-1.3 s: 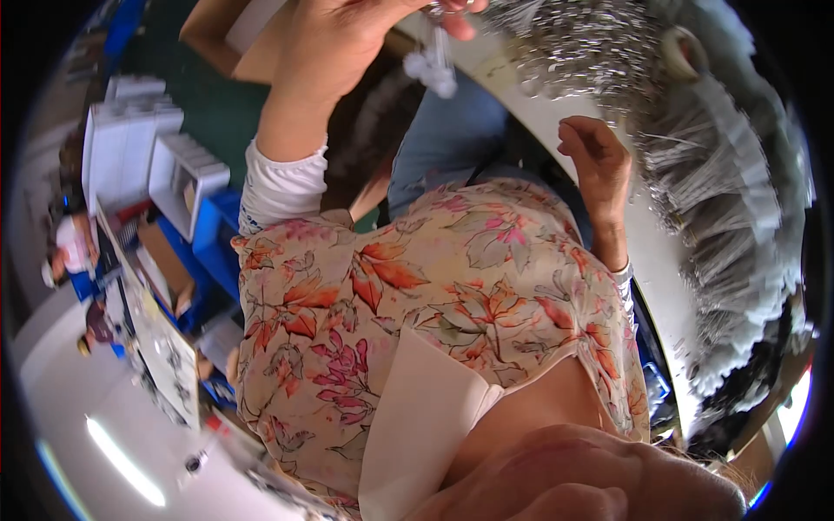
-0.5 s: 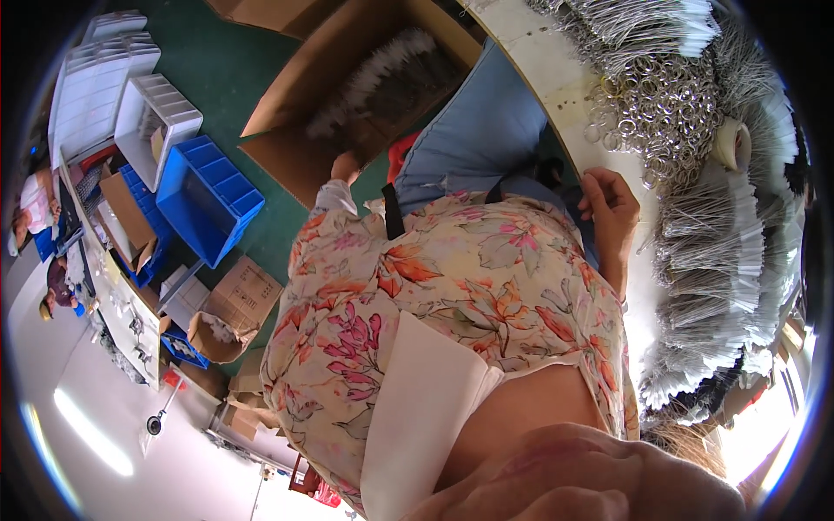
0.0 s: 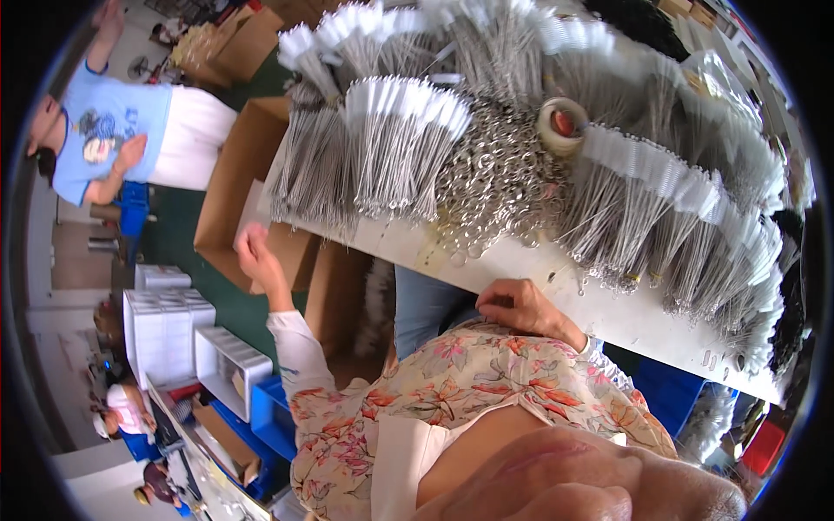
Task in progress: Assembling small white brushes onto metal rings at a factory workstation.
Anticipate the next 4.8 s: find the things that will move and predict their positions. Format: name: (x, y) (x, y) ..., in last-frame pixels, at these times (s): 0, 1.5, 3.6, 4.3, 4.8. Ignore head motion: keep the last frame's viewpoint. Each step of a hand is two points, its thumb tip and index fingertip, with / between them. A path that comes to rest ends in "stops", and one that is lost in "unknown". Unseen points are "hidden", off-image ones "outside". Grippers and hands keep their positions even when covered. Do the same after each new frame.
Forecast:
bunch of white wire brushes: hidden hidden (743, 96) (681, 80) (687, 79)
left hand: (253, 231)/(253, 224) (484, 42)/(479, 48) (468, 256)/(482, 263) (475, 266)/(491, 279) (486, 271)/(498, 285)
right hand: (488, 310)/(486, 304) (611, 68)/(617, 77) (721, 75)/(724, 77) (674, 101)/(682, 98) (683, 90)/(690, 93)

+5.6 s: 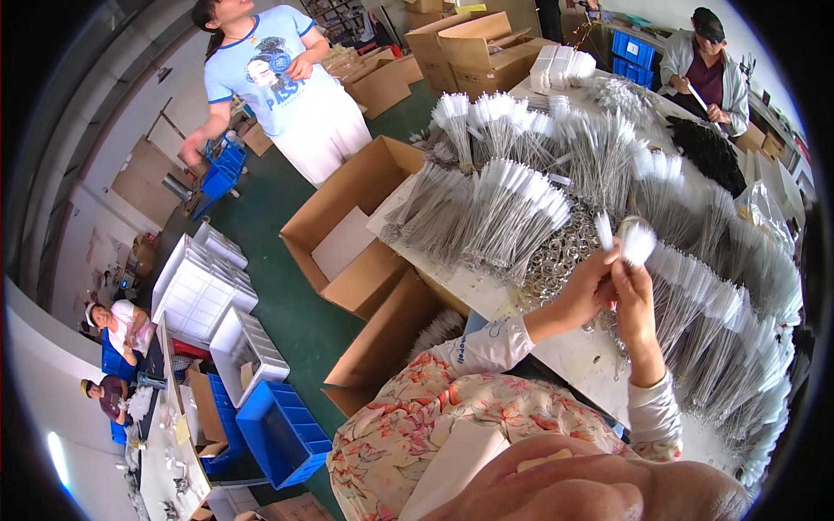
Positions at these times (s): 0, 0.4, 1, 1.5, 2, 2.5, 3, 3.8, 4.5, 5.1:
bunch of white wire brushes: (627, 258) (594, 323) (597, 360) (656, 408) (634, 395) (621, 342) (628, 341) (606, 319) (604, 354) (594, 366)
metal ring: hidden hidden hidden hidden (579, 295) (597, 283) (598, 303) (593, 301) hidden hidden
left hand: (617, 277)/(623, 259) (611, 307)/(617, 297) (580, 350)/(592, 329) (565, 326)/(570, 321) (583, 301)/(584, 296) (592, 270)/(592, 279) (593, 300)/(603, 291) (585, 300)/(601, 285) (544, 227)/(540, 215) (526, 201)/(519, 197)
right hand: (619, 266)/(610, 252) (634, 280)/(622, 273) (584, 349)/(579, 351) (614, 388)/(611, 387) (613, 361)/(611, 358) (610, 321)/(606, 317) (590, 326)/(593, 320) (601, 308)/(595, 307) (565, 331)/(567, 325) (670, 301)/(676, 300)

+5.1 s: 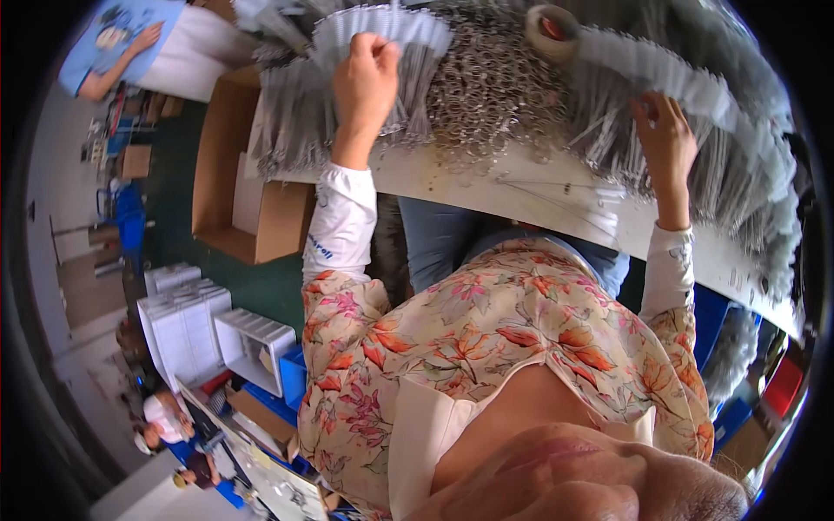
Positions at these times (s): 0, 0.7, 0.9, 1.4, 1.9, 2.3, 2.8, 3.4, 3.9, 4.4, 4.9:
bunch of white wire brushes: hidden (684, 83) (688, 96) (743, 150) (778, 200) (755, 165) (770, 171) (764, 242) (765, 237) (761, 245) (802, 259)
left hand: (389, 45)/(378, 45) (328, 95)/(314, 100) (337, 99)/(321, 102) (324, 112)/(311, 109) (304, 102)/(301, 109) (297, 103)/(294, 105) (283, 95)/(283, 91) (271, 111)/(279, 107) (288, 110)/(298, 107) unknown
right hand: (639, 101)/(646, 100) (666, 100)/(667, 97) (670, 107)/(668, 102) (679, 115)/(676, 110) (777, 203)/(773, 193) (749, 166)/(751, 163) (775, 179)/(774, 176) (763, 234)/(766, 249) (755, 230)/(761, 237) (759, 245)/(760, 233) (807, 253)/(806, 252)

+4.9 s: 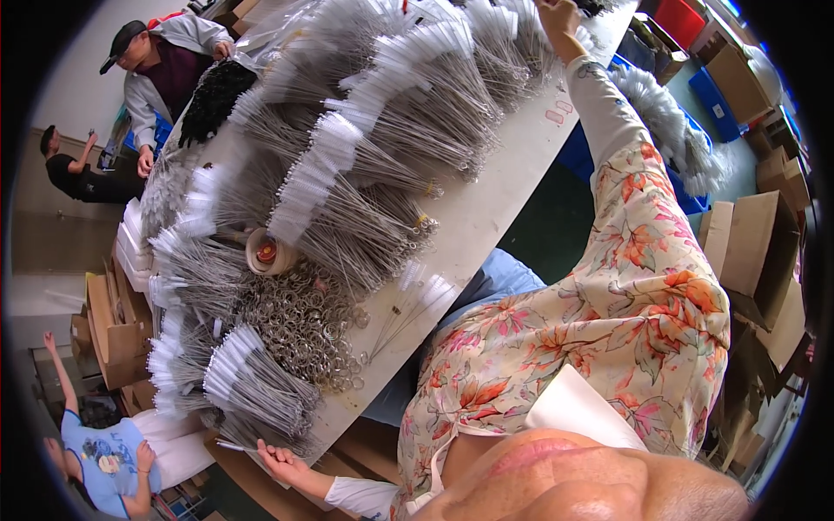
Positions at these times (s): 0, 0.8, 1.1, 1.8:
bunch of white wire brushes: (547, 7) (299, 368) (348, 300) (400, 331)
left hand: (257, 449)/(257, 438) (297, 337)/(290, 334) (355, 310)/(325, 308) (398, 347)/(381, 344)
right hand: outside (319, 325)/(302, 316) (317, 245)/(308, 261) (390, 329)/(400, 331)

